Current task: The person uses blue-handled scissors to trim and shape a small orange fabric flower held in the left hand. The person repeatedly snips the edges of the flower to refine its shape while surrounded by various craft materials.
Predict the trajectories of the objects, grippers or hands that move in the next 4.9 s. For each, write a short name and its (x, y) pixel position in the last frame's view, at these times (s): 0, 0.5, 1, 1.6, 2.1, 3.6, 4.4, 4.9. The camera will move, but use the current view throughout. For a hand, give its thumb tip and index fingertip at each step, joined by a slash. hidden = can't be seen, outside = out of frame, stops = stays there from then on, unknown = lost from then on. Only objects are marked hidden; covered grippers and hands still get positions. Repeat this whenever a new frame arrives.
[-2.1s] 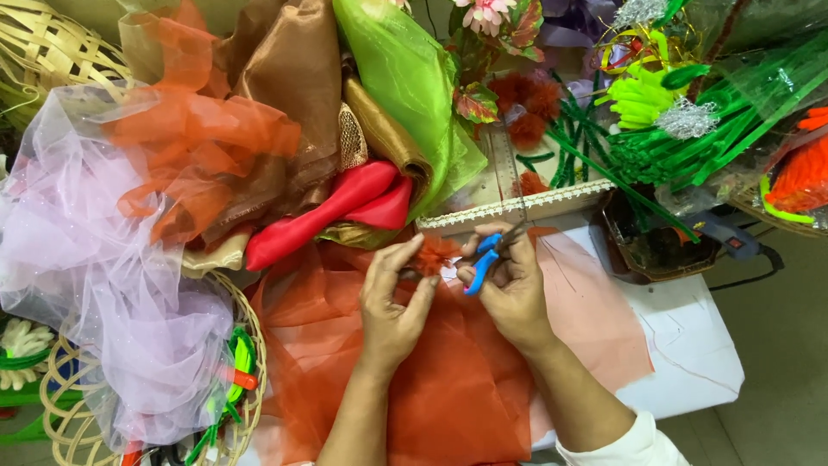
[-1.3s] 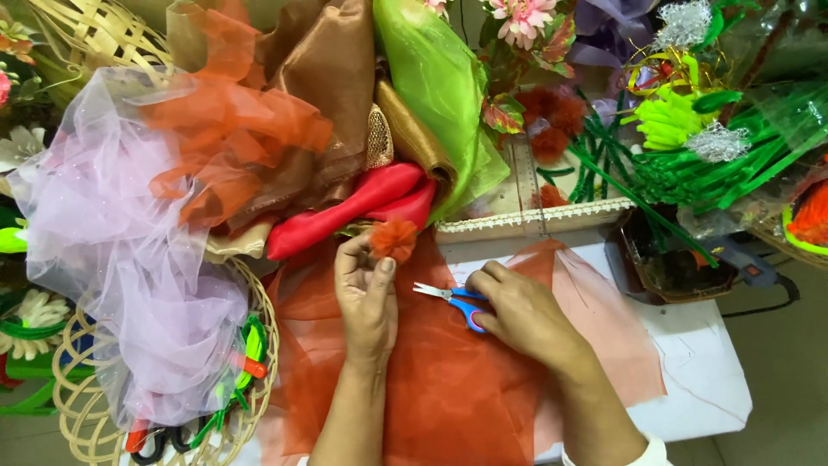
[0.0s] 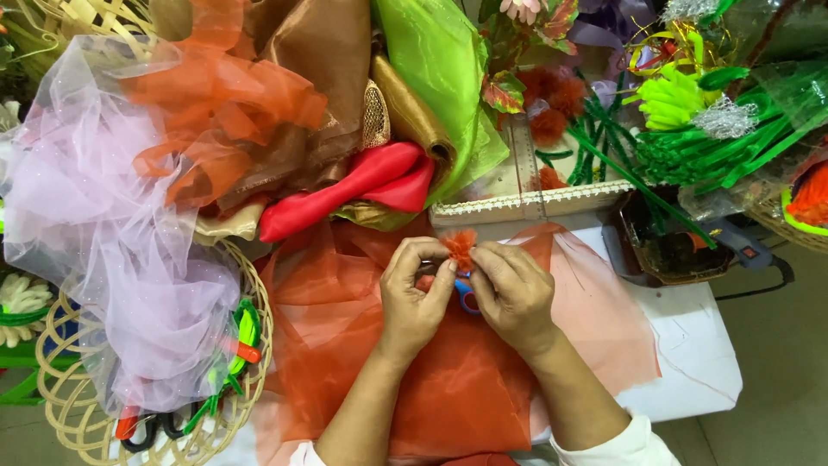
left hand: (453, 259)/(448, 255) (449, 255)/(447, 252) (450, 261)/(446, 253) (450, 260)/(454, 244) (443, 258)/(444, 252) (449, 260)/(453, 261) (460, 268)/(445, 231) (454, 258)/(451, 257)
right hand: (474, 257)/(467, 254) (477, 257)/(474, 253) (480, 256)/(473, 257) (477, 255)/(475, 250) (476, 259)/(473, 257) (482, 260)/(476, 253) (487, 248)/(486, 240) (483, 254)/(480, 250)

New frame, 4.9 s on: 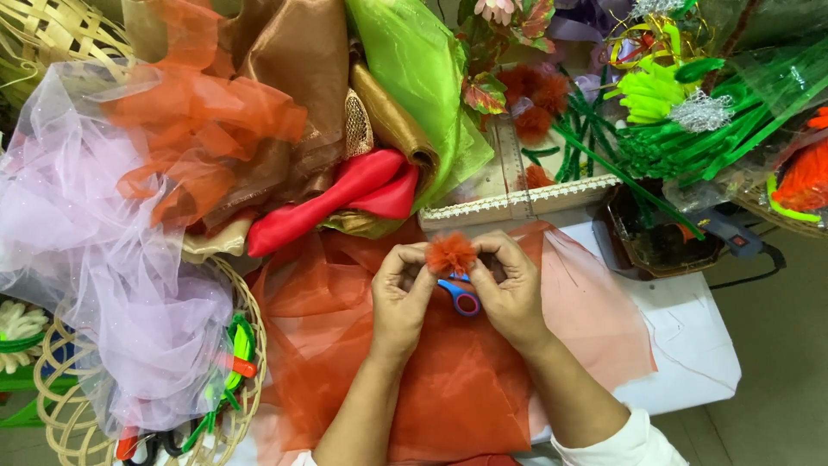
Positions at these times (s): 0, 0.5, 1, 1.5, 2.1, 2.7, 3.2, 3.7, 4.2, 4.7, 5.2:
left hand: (440, 262)/(437, 262) (419, 256)/(409, 232) (433, 259)/(434, 257) (433, 258)/(435, 242) (436, 256)/(444, 261) (432, 257)/(437, 265) (437, 260)/(441, 263) (437, 259)/(436, 246) (433, 258)/(431, 252) (441, 264)/(431, 260) (440, 267)/(430, 266)

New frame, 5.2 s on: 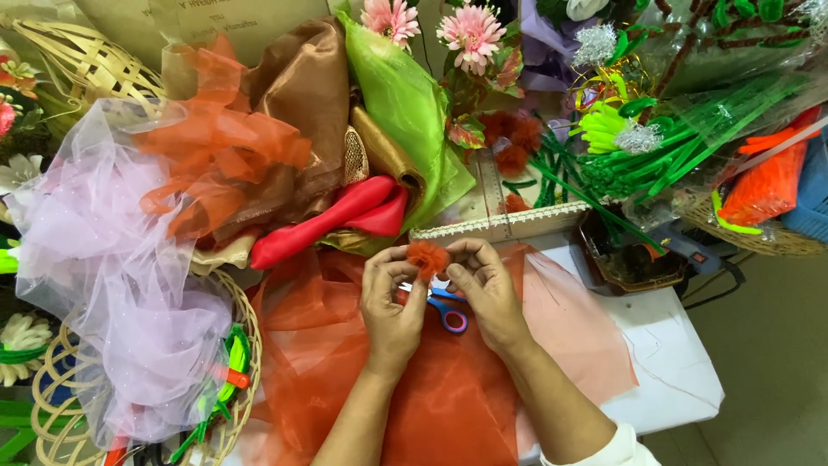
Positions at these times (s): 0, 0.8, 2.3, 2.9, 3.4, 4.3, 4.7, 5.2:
small orange fabric flower: (427, 259) (423, 262) (426, 263) (423, 272) (420, 275) (428, 268) (429, 259) (433, 256)
left hand: (425, 273)/(416, 272) (405, 263)/(415, 252) (431, 278)/(416, 267) (408, 270)/(413, 270) (410, 273)/(410, 274) (411, 265)/(417, 261) stops
right hand: (452, 265)/(451, 249) (458, 259)/(450, 246) (440, 272)/(437, 264) (434, 273)/(429, 273) (428, 277)/(423, 277) (431, 282)/(445, 256) (427, 277)/(446, 248) (451, 266)/(453, 238)

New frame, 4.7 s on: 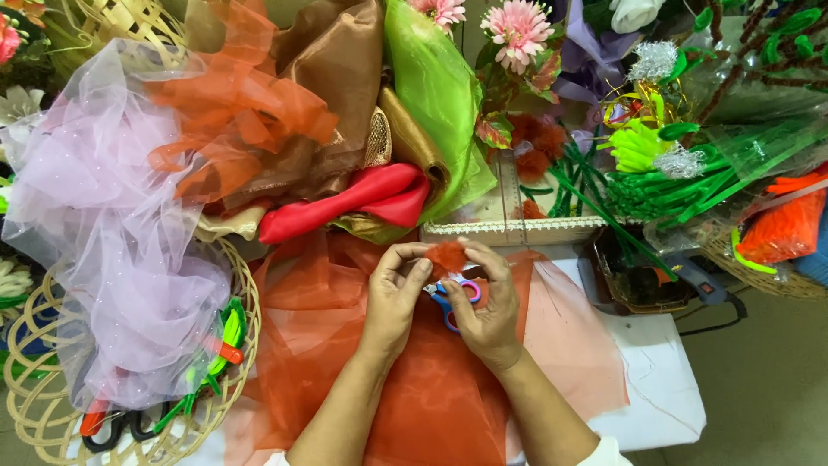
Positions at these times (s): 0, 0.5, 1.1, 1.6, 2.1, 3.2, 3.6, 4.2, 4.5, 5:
small orange fabric flower: (448, 258) (451, 254) (444, 253) (443, 258) (445, 257) (445, 257) (446, 254) (436, 256) (410, 249) (405, 246)
left hand: (428, 259)/(430, 249) (427, 262)/(432, 256) (428, 260)/(429, 246) (416, 253)/(425, 265) (439, 263)/(433, 237) (432, 264)/(422, 246) (454, 277)/(426, 240) (443, 268)/(433, 237) (420, 262)/(398, 236) (418, 262)/(394, 222)
right hand: (445, 276)/(469, 249) (469, 267)/(474, 239) (467, 266)/(458, 251) (461, 266)/(455, 266) (463, 261)/(457, 262) (447, 276)/(466, 243) (463, 268)/(476, 236) (459, 272)/(468, 238) (461, 308)/(457, 279) (457, 318)/(444, 287)

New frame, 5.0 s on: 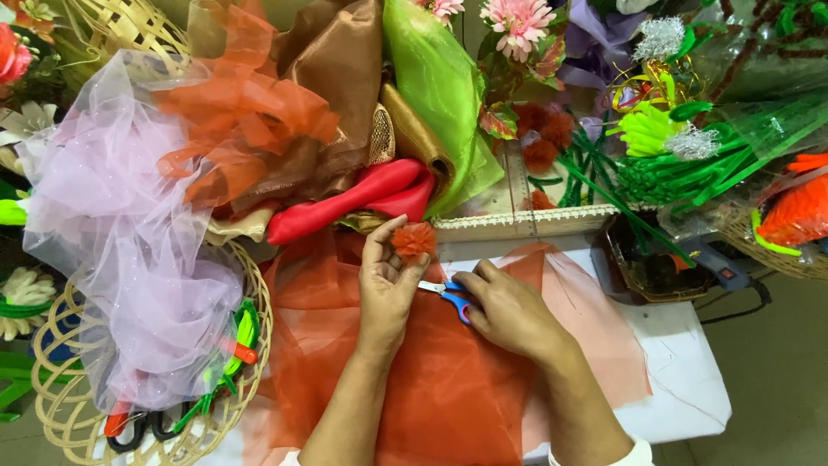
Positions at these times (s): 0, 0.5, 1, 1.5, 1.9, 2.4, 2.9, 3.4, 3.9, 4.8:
small orange fabric flower: (413, 241) (404, 248) (413, 248) (416, 248) (418, 248) (419, 248) (418, 250) (415, 249) (420, 252) (422, 255)
blue-handled scissors: (449, 294) (482, 265) (470, 275) (461, 282) stops
left hand: (426, 256)/(401, 217) (412, 257)/(382, 212) (423, 257)/(411, 213) (421, 264)/(424, 227) (423, 265)/(417, 216) (427, 266)/(423, 218) (425, 266)/(422, 218) (424, 266)/(422, 222) (430, 267)/(428, 221) (431, 271)/(431, 226)
right hand: (469, 312)/(454, 281) (476, 295)/(463, 260) (465, 303)/(457, 266) (456, 319)/(454, 270) (454, 317)/(452, 270) (456, 314)/(453, 266) (457, 316)/(450, 272) (463, 301)/(450, 271) (458, 316)/(454, 274) (468, 311)/(453, 272)

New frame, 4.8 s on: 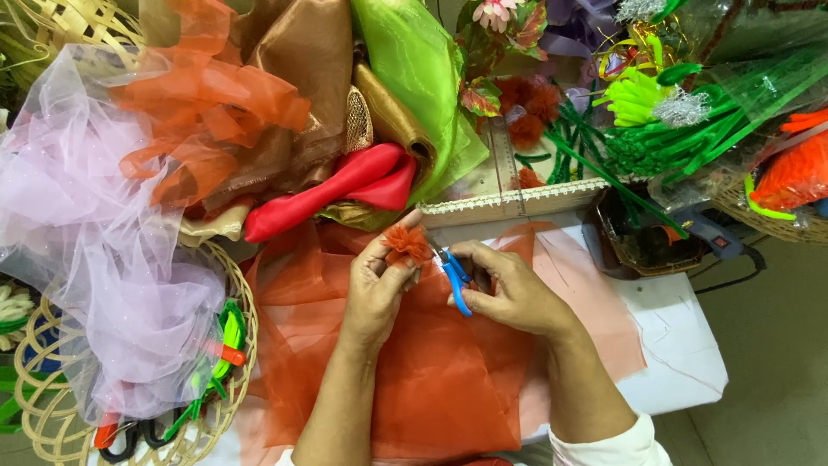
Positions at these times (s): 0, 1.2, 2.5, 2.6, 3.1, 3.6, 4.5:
left hand: (415, 260)/(413, 214) (413, 256)/(376, 194) (405, 254)/(391, 199) (407, 253)/(391, 199) (410, 254)/(397, 200) (412, 255)/(406, 203) (410, 255)/(416, 211)

